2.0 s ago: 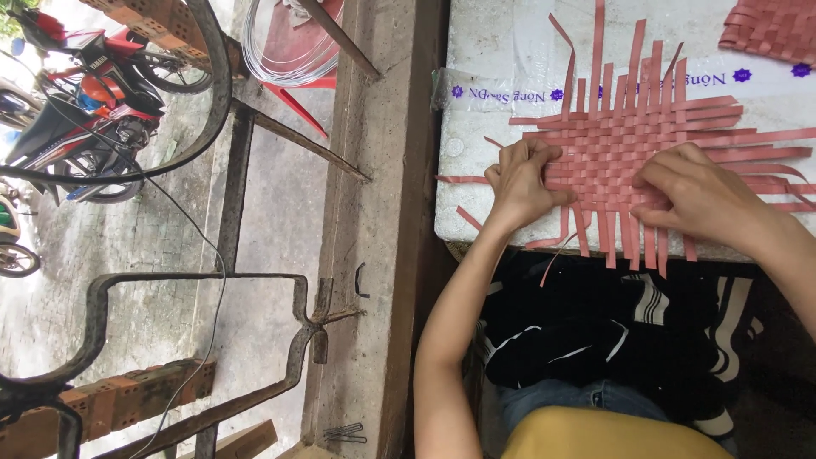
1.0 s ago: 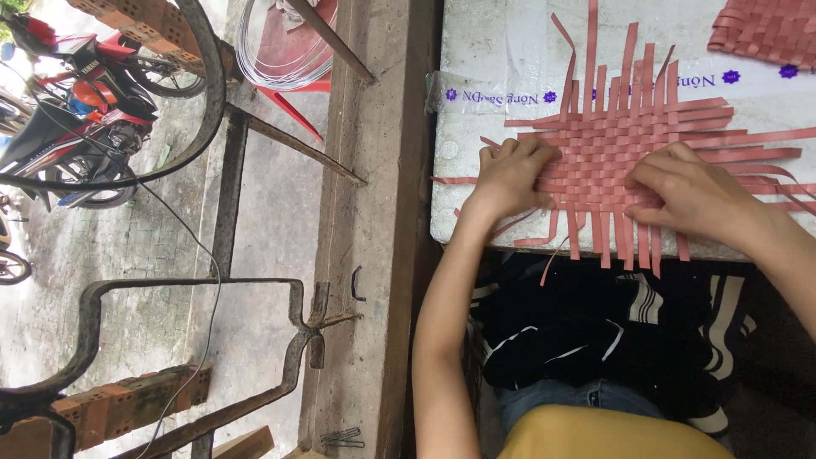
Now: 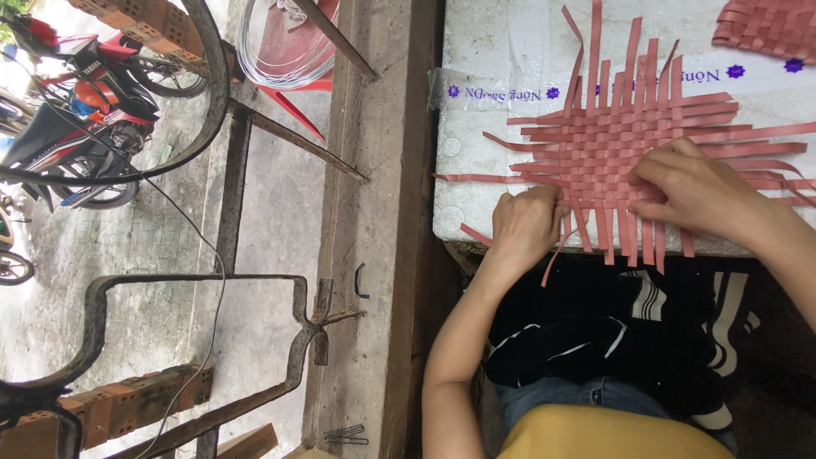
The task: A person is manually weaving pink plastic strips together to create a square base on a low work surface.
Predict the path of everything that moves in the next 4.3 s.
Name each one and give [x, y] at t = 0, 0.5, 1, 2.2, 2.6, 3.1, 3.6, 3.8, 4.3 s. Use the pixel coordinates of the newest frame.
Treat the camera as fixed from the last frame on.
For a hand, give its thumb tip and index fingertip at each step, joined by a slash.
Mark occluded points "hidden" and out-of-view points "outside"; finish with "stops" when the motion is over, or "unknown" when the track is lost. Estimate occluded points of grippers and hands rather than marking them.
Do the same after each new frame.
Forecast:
left hand: [563, 205]/[550, 212] [536, 203]/[542, 208] [546, 191]/[549, 158] [543, 186]/[559, 139] [548, 200]/[566, 127] [542, 181]/[568, 127] [548, 165]/[567, 135] [552, 164]/[569, 133] [542, 171]/[570, 126]
right hand: [635, 215]/[637, 184] [632, 215]/[637, 188] [633, 214]/[636, 185] [633, 217]/[640, 185] [639, 215]/[674, 166] [640, 212]/[679, 161] [642, 211]/[667, 119] [654, 205]/[681, 118] [649, 203]/[689, 151]

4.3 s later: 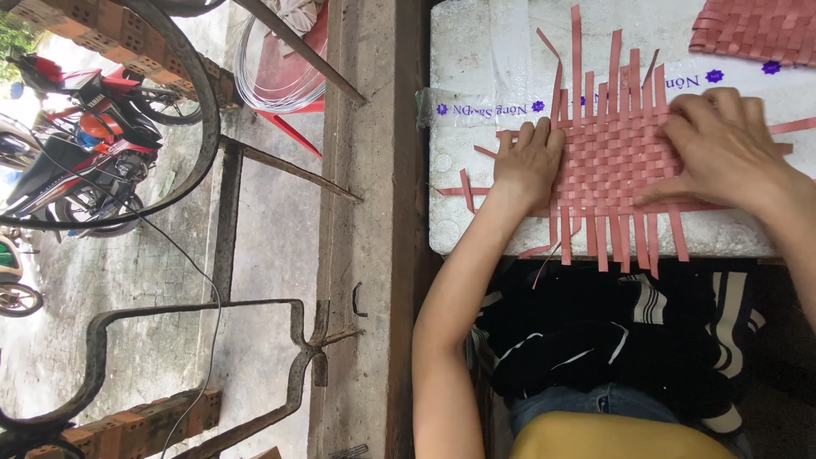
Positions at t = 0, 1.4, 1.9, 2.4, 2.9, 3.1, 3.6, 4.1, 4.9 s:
left hand: [531, 182]/[556, 136] [544, 179]/[566, 120] [536, 179]/[563, 129] [549, 216]/[562, 125] [551, 216]/[560, 129] [537, 191]/[561, 127] [544, 209]/[563, 121] [538, 190]/[561, 126] [543, 202]/[562, 121]
right hand: [638, 207]/[673, 155] [650, 209]/[648, 176] [644, 216]/[662, 199] [648, 220]/[665, 179] [645, 216]/[660, 167] [646, 216]/[668, 188] [643, 214]/[678, 175] [641, 215]/[672, 179] [643, 208]/[713, 158]

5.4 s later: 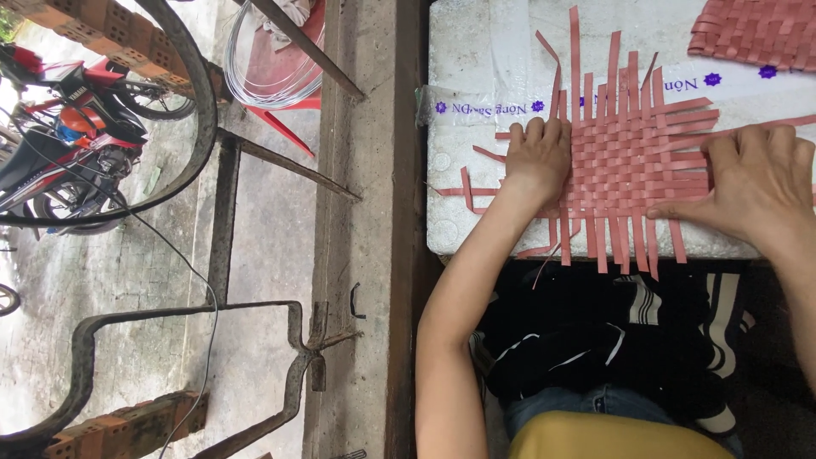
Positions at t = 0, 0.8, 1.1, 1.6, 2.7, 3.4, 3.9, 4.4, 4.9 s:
left hand: [535, 189]/[563, 126] [536, 187]/[564, 124] [541, 206]/[564, 123] [549, 211]/[568, 120] [685, 109]/[679, 82] [685, 104]/[664, 65] [699, 100]/[669, 107] [676, 84]/[671, 102] [658, 89]/[652, 94]
right hand: [647, 210]/[713, 147] [658, 202]/[694, 141] [655, 200]/[683, 143] [674, 274]/[672, 215] [686, 234]/[683, 240] [669, 244]/[661, 235] [661, 247]/[663, 240] stops

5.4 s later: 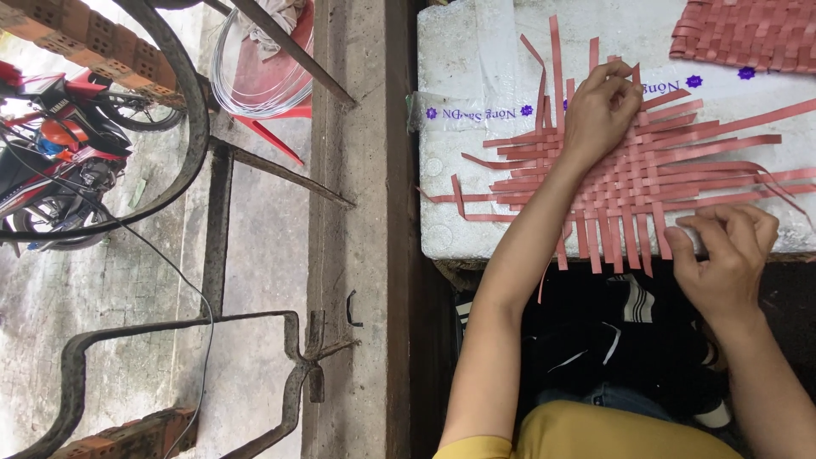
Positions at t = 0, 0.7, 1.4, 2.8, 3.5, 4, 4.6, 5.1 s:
pink woven base with loose strip ends: [603, 168] [598, 163] [597, 162] [604, 157] [593, 153] stops
left hand: [636, 89]/[633, 100] [621, 74]/[624, 84] [618, 77]/[617, 88] [555, 233]/[549, 228] [580, 197]/[578, 188] [636, 189]/[652, 155] [638, 191]/[659, 160] [640, 188]/[660, 159]
right hand: [674, 223]/[680, 224] [671, 195]/[670, 202] [642, 192]/[670, 202] [667, 186]/[680, 189] [665, 200]/[666, 194] [661, 197]/[670, 208] [648, 99]/[642, 101] [649, 107]/[635, 110]

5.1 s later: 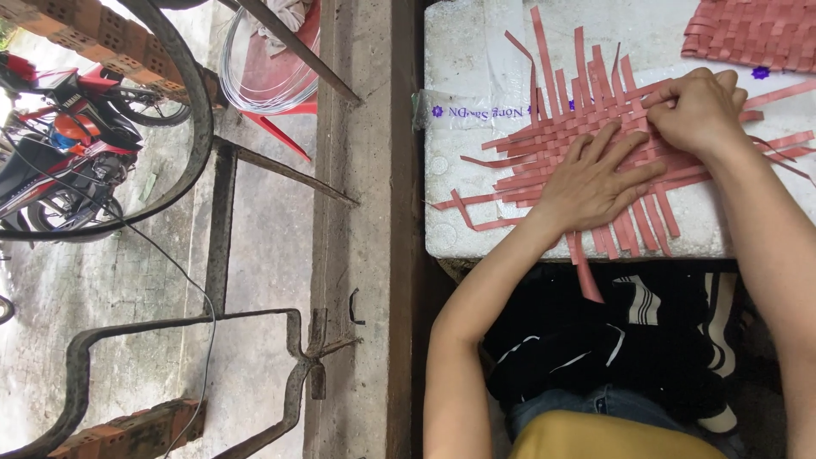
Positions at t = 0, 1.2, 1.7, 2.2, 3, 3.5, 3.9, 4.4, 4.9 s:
right hand: [657, 109]/[643, 112] [664, 230]/[670, 196] [682, 196]/[688, 215] [668, 198]/[666, 210] [652, 100]/[639, 94] [657, 108]/[632, 99] [660, 111]/[634, 104] [664, 173]/[670, 150] [679, 201]/[674, 158]

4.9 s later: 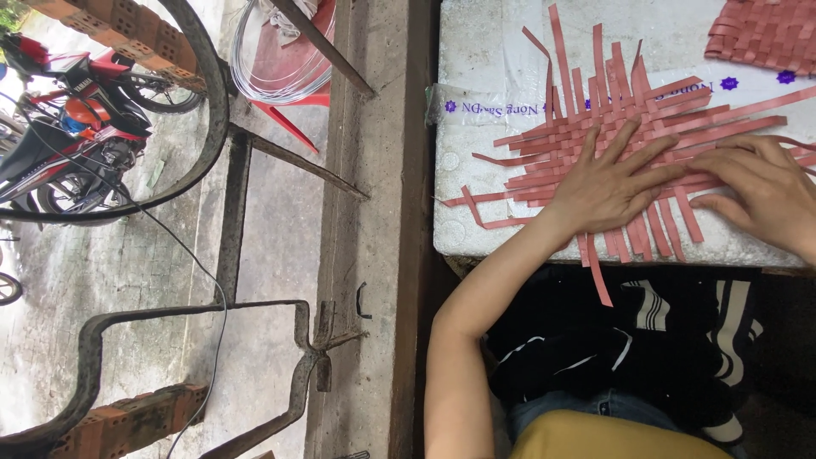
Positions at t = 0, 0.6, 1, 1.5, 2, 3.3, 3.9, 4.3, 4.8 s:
right hand: [694, 207]/[692, 162] [692, 207]/[686, 162] [688, 207]/[674, 155] [685, 127]/[681, 113] [673, 116]/[664, 97] [685, 200]/[655, 112] [674, 202]/[651, 103] [672, 107]/[678, 70] [661, 84]/[663, 99]

